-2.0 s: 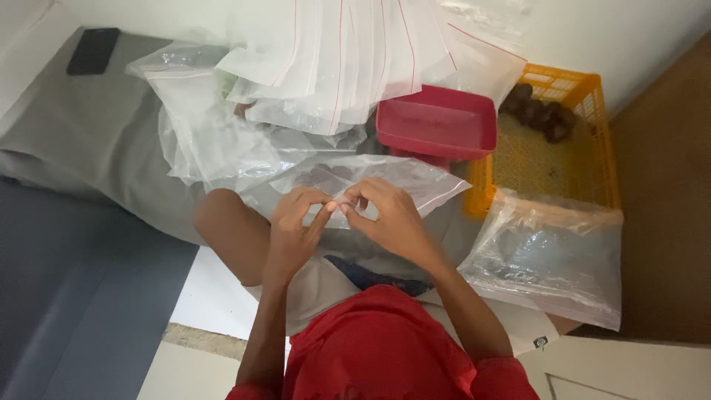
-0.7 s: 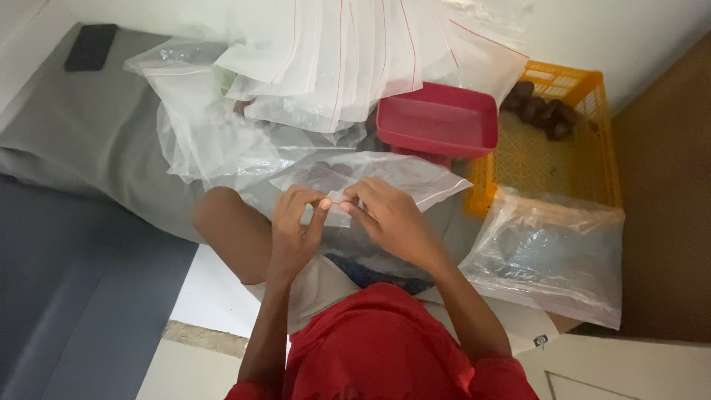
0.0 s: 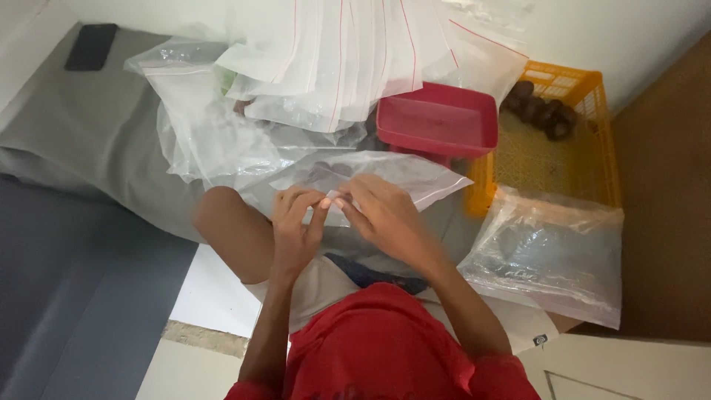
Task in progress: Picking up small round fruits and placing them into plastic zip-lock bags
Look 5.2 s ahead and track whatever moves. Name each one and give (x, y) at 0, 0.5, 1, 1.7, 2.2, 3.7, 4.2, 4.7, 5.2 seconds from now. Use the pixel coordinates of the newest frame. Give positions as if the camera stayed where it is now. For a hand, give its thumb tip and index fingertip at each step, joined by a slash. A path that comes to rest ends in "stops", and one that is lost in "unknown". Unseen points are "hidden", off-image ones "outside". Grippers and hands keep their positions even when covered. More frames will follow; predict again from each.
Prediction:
left hand: (328, 195)/(329, 201) (325, 196)/(324, 202) (313, 198)/(314, 201) (307, 196)/(310, 199) (309, 196)/(309, 197) (308, 197)/(309, 199) (312, 196)/(312, 198) (311, 197)/(314, 201) (327, 201)/(328, 207)

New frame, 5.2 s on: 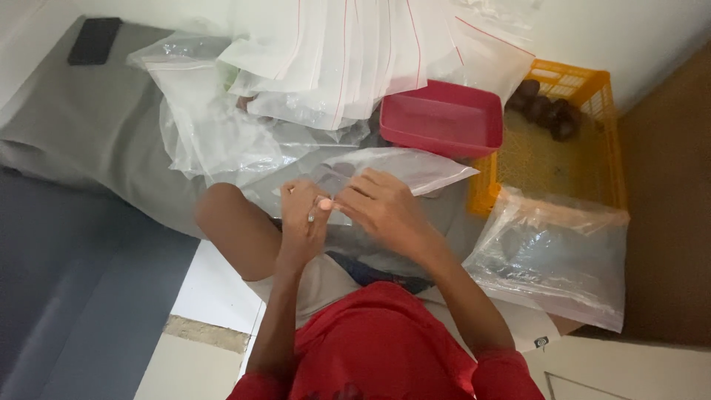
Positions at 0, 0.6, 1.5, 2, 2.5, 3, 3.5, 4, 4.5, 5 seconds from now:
left hand: (328, 200)/(329, 206) (321, 199)/(315, 216) (315, 200)/(314, 211) (314, 203)/(313, 215) (307, 206)/(310, 212) (311, 209)/(309, 214) (308, 210)/(310, 215) (300, 208)/(302, 212) (303, 208)/(303, 211) (290, 195)/(280, 179)
right hand: (333, 202)/(345, 206) (341, 208)/(350, 206) (345, 202)/(371, 205) (353, 204)/(361, 204) (361, 197)/(381, 194) (359, 204)/(384, 198) (362, 208)/(391, 193) (369, 198)/(397, 191) (371, 200)/(398, 192) (362, 201)/(393, 182)

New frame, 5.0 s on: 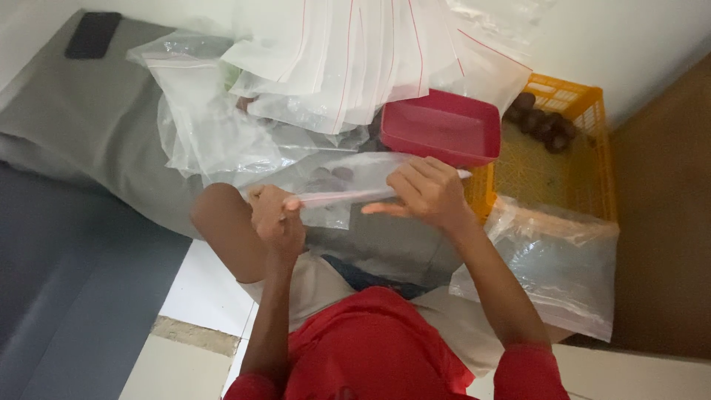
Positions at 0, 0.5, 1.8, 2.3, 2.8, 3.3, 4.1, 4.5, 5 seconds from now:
left hand: (291, 198)/(281, 181) (280, 196)/(285, 205) (265, 193)/(270, 202) (264, 193)/(266, 205) (269, 193)/(271, 205) (257, 187)/(260, 200) (368, 203)/(364, 205) (358, 200)/(361, 206) (364, 202)/(362, 203)
right hand: (363, 206)/(395, 188) (385, 192)/(384, 187) (397, 183)/(396, 185) (394, 180)/(395, 181) (397, 181)/(396, 182) (393, 187)/(392, 187) (383, 204)/(383, 201) (395, 200)/(394, 196) (392, 202)/(394, 199)

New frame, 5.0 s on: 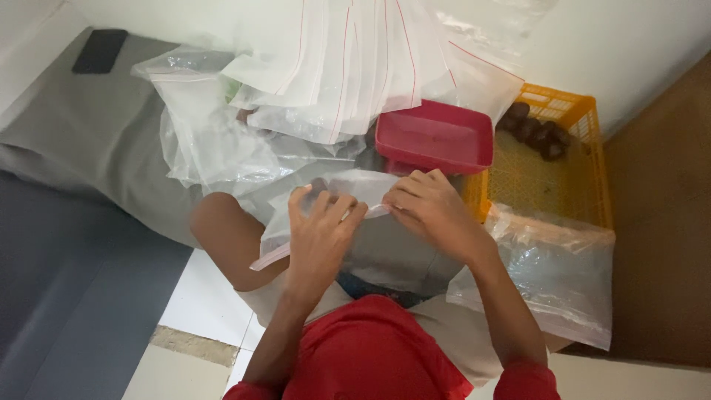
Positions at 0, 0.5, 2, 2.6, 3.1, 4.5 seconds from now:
clear zip-lock bag with dark fruits: (341, 198) (341, 198) (329, 205) (327, 204) stops
left hand: (358, 209)/(357, 210) (367, 210)/(361, 207) (376, 208)/(381, 204) (378, 205)/(379, 208) (369, 200)/(370, 203) (379, 193)/(382, 188)
right hand: (386, 210)/(388, 207) (395, 209)/(393, 204) (402, 206)/(399, 200) (398, 210)/(399, 202) (409, 202)/(405, 198) (408, 195)/(407, 194)

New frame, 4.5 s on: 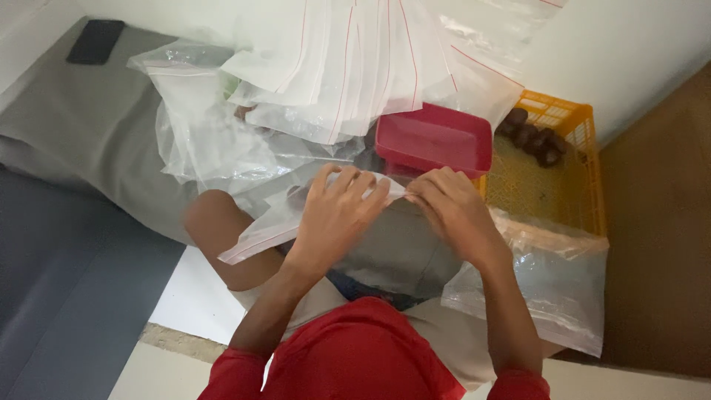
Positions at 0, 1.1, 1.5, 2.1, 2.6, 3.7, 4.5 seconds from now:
clear zip-lock bag with dark fruits: (321, 203) (318, 205) (316, 208) (314, 210) (316, 208) (322, 205) (337, 202)
left hand: (378, 194)/(382, 189) (381, 196)/(383, 200) (386, 189)/(390, 195) (385, 196)/(388, 195) (375, 205)/(382, 200) (364, 197)/(367, 198) (353, 209)/(361, 208)
right hand: (407, 197)/(406, 195) (411, 201)/(411, 199) (410, 199)/(406, 194) (408, 202)/(405, 196) (404, 205)/(403, 198) (395, 199)/(397, 197) (384, 214)/(387, 205)

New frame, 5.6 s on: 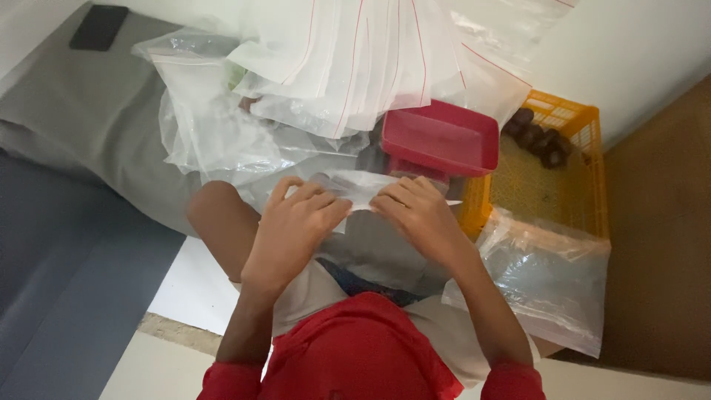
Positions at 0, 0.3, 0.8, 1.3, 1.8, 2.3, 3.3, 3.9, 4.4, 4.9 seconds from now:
clear zip-lock bag with dark fruits: (348, 193) (348, 191) (353, 191) (352, 192) (349, 197) (357, 201) (359, 205) (365, 205) stops
left hand: (340, 209)/(337, 217) (322, 205)/(316, 217) (330, 207)/(327, 215) (334, 207)/(337, 209) (331, 204)/(334, 202) (354, 214)/(348, 221) (355, 208)/(345, 224) (349, 204)/(337, 223) (355, 210)/(352, 219) (351, 213)/(350, 215)
right hand: (374, 206)/(375, 206) (380, 204)/(382, 201) (364, 204)/(365, 206) (352, 205)/(355, 201) (361, 211)/(358, 196) (356, 219)/(354, 215) (358, 218)/(366, 231) (352, 211)/(365, 233) (360, 221)/(362, 222) (360, 221)/(363, 222)

